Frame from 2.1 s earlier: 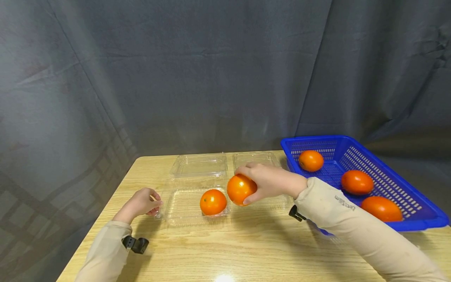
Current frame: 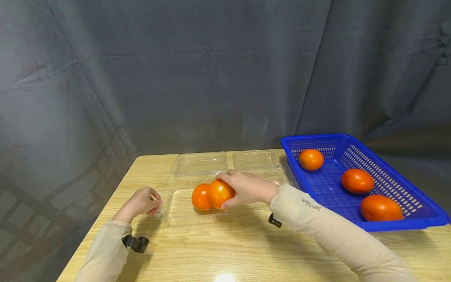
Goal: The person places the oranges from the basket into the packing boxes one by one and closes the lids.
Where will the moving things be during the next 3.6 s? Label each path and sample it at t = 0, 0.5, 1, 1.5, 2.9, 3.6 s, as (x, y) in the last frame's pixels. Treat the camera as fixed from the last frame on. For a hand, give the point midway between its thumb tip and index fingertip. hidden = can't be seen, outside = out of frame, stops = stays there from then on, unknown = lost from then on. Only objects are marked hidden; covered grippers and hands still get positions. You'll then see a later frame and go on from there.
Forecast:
orange: (221, 194) (216, 196) (212, 200) (212, 201) (212, 202) hidden
reddish orange: (202, 197) (202, 190) (197, 189) stops
right hand: (220, 196) (215, 197) (211, 201) stops

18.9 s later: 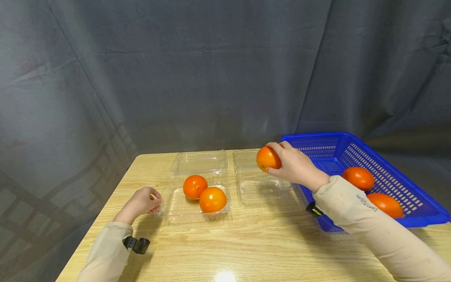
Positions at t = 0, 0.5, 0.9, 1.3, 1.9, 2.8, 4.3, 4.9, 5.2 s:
orange: (268, 159) (266, 160) (261, 160) (257, 161) (251, 164) (240, 168) (222, 175) (215, 179) (210, 182)
right hand: (271, 159) (268, 159) (263, 160) (258, 160) (251, 163) (239, 167) (221, 175) (213, 179) (208, 182)

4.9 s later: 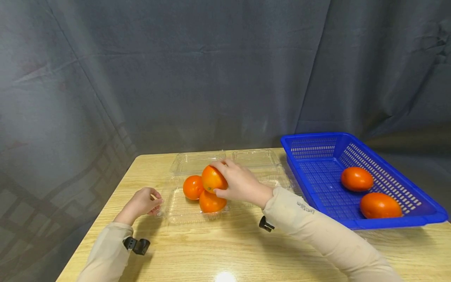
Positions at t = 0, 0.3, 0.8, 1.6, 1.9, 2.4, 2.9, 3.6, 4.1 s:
orange: (215, 179) (210, 182) (206, 186) (195, 189) (193, 190) (190, 193) (187, 197) (182, 200) (179, 201)
right hand: (213, 179) (209, 182) (204, 186) (195, 189) (192, 190) (188, 195) (184, 199) (180, 201) (178, 202)

